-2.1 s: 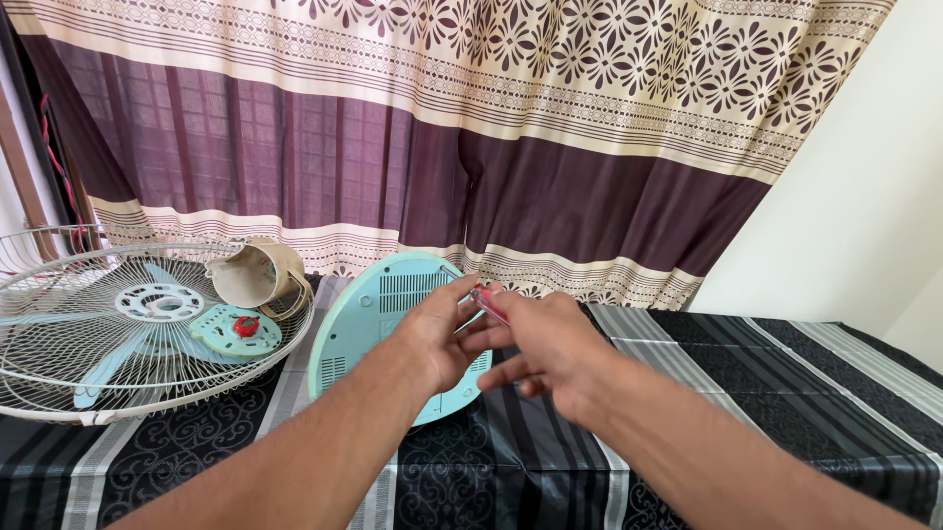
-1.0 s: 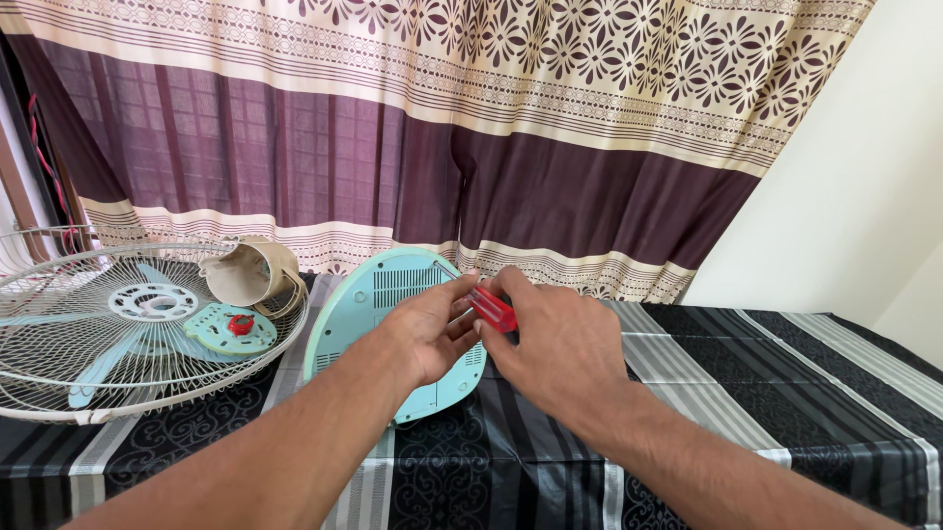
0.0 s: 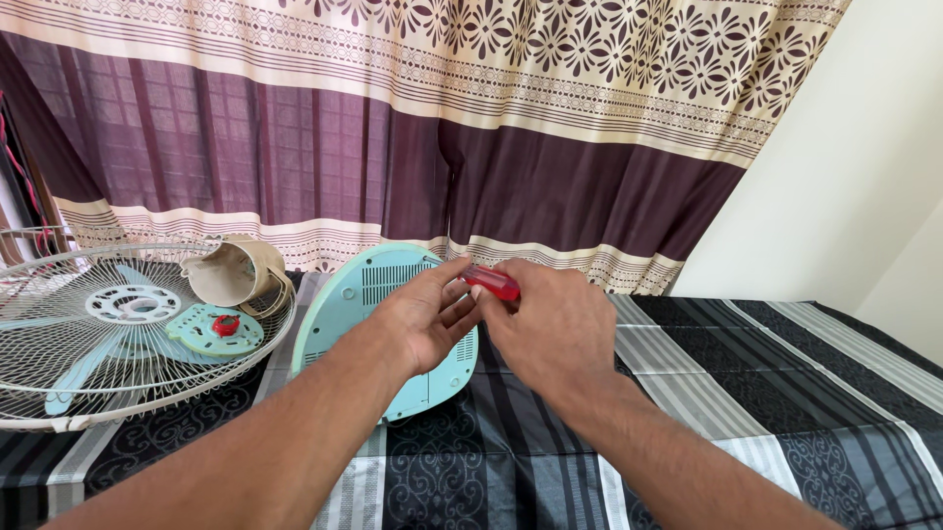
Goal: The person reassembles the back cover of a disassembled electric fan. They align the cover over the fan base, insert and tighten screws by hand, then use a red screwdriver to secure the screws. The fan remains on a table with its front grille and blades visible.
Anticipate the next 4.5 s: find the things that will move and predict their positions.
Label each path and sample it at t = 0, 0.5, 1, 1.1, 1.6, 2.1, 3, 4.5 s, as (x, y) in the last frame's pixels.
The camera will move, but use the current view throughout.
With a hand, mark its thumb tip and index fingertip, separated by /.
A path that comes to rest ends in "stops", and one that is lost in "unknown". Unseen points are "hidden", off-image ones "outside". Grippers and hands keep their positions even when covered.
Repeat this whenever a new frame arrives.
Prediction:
right hand: (478, 291)/(497, 275) (476, 275)/(502, 284) (491, 269)/(500, 301) (485, 265)/(501, 292) (480, 304)/(495, 281) (479, 297)/(495, 290) (490, 275)/(481, 297) (480, 274)/(477, 308)

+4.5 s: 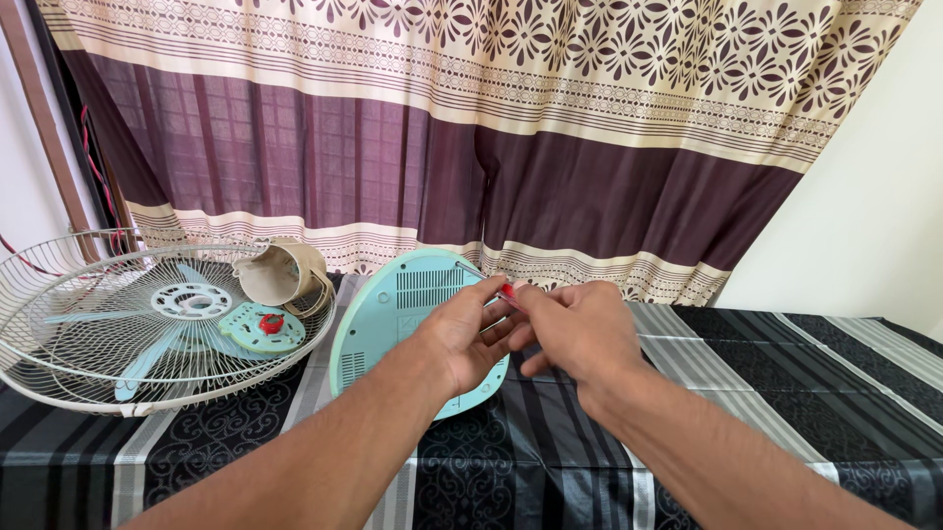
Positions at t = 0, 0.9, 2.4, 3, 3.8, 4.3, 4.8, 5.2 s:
red-handled screwdriver: (505, 290) (514, 294) (492, 303) (533, 293) (512, 292) (510, 291) (512, 294) (504, 283)
left hand: (501, 275)/(514, 292) (499, 278)/(514, 289) (489, 270)/(508, 283) (513, 275)/(525, 287) (490, 276)/(509, 281) (492, 275)/(501, 280) (498, 267)/(505, 281) (490, 252)/(501, 270)
right hand: (516, 283)/(512, 317) (522, 323)/(544, 277) (522, 293)/(534, 332) (543, 306)/(566, 296) (519, 311)/(534, 288) (517, 300)/(540, 303) (511, 314)/(525, 283) (505, 300)/(521, 276)

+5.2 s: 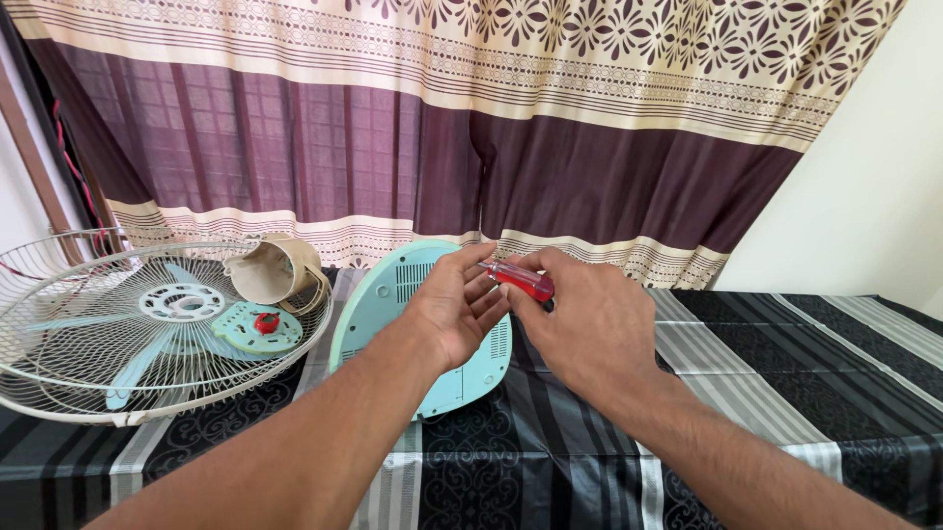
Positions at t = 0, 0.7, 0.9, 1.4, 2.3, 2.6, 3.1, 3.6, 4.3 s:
left hand: (489, 241)/(501, 259) (507, 255)/(507, 265) (509, 256)/(505, 267) (504, 261)/(503, 272) stops
right hand: (508, 291)/(523, 266) (511, 274)/(529, 290) (518, 271)/(527, 304) (518, 295)/(531, 288) (512, 280)/(520, 307) (516, 302)/(540, 272) (516, 295)/(533, 284) (505, 280)/(517, 307) (520, 308)/(541, 269)

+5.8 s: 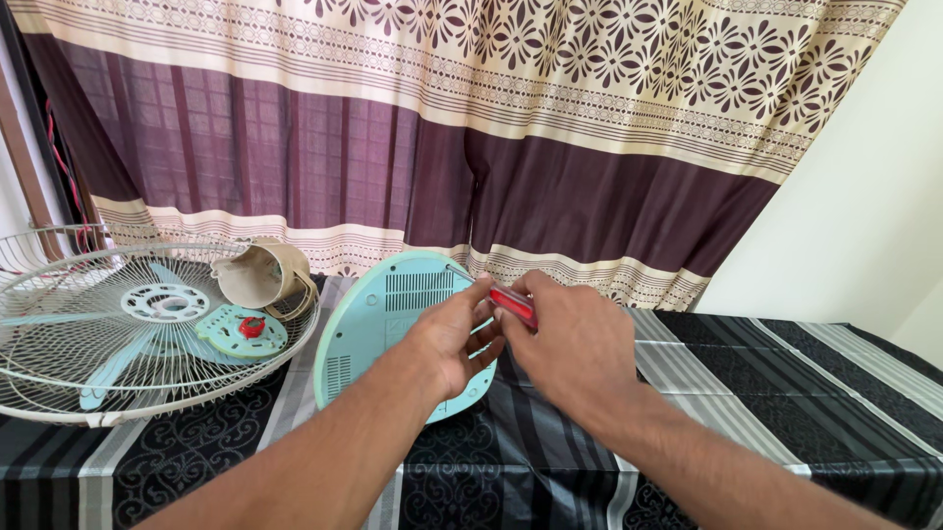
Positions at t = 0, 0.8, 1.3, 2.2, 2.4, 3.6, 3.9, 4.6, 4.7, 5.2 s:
right hand: (502, 313)/(518, 293) (513, 299)/(535, 294) (497, 301)/(520, 292) (492, 300)/(514, 307) (490, 294)/(512, 320) (495, 299)/(507, 292) (497, 294)/(498, 312) (496, 314)/(531, 306) (504, 320)/(532, 274) (505, 315)/(523, 311)

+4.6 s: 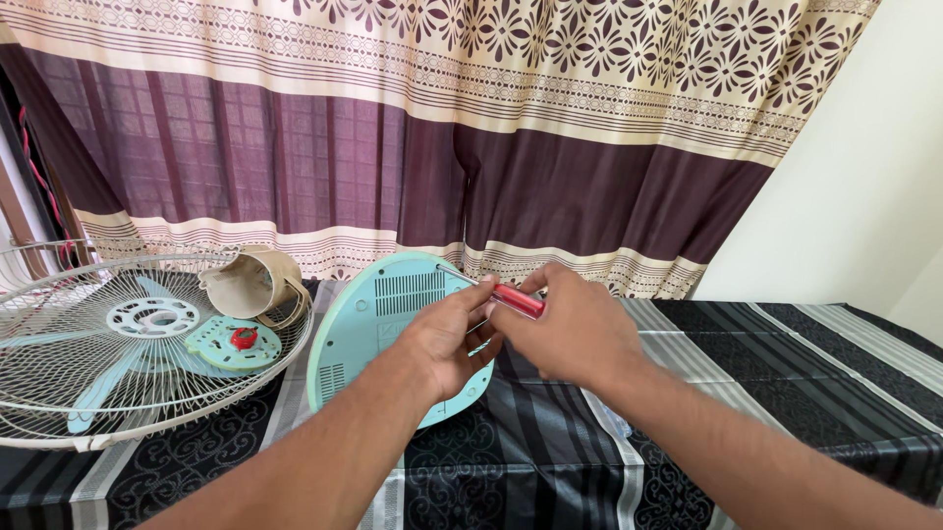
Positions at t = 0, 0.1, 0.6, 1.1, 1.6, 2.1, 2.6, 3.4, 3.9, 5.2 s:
red-handled screwdriver: (502, 294) (504, 296) (504, 297) (497, 299) (502, 304) (496, 298) (472, 320) (561, 309) (566, 324) (558, 356)
left hand: (493, 276)/(499, 292) (490, 277)/(497, 291) (488, 275)/(497, 295) (490, 288)/(504, 307) (489, 287)/(506, 305) (479, 280)/(497, 295) (475, 287)/(492, 294) (563, 305)/(566, 323) (552, 343)/(549, 344) (534, 392)/(528, 384)
right hand: (497, 314)/(533, 303) (505, 321)/(532, 271) (506, 315)/(525, 310) (497, 305)/(507, 335) (503, 331)/(534, 286) (506, 308)/(520, 285) (514, 303)/(521, 336) (548, 347)/(543, 365) (551, 362)/(548, 379) (544, 395)/(539, 394)

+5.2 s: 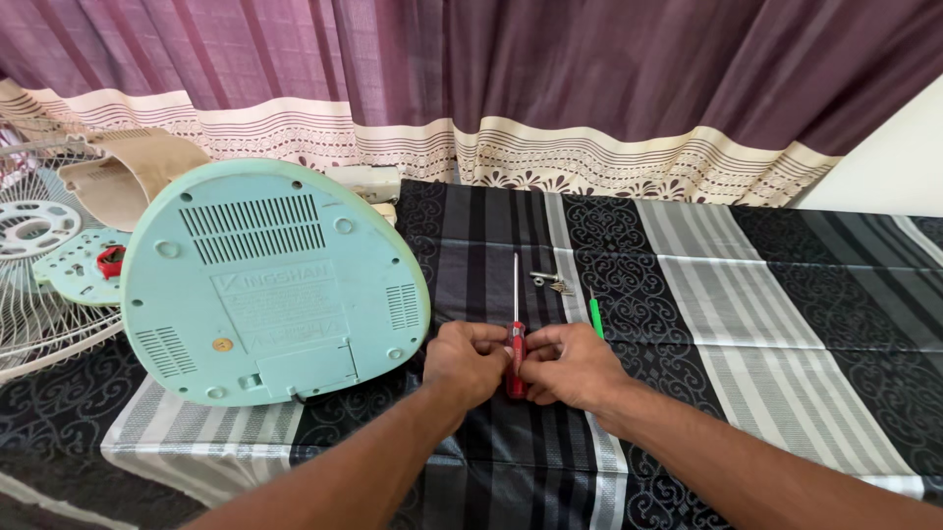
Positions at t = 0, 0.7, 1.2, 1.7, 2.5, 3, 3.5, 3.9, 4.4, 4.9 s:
small metal screw: hidden hidden hidden hidden hidden hidden (573, 294) (565, 290) (554, 284) (541, 277)
left hand: (508, 353)/(506, 339) (508, 350)/(506, 338) (504, 351)/(502, 340) (506, 346)/(506, 337) (513, 348)/(506, 340) (524, 329)/(514, 324) (564, 297)/(559, 286) (566, 298)/(562, 284) (563, 300)/(562, 283) (538, 275)/(538, 271)
right hand: (515, 365)/(516, 355) (517, 364)/(514, 352) (514, 367)/(521, 343) (517, 361)/(526, 340) (504, 374)/(528, 346) (546, 327)/(545, 331) (576, 304)/(582, 297) (575, 293)/(575, 291) (575, 291)/(581, 298) (546, 277)/(546, 285)

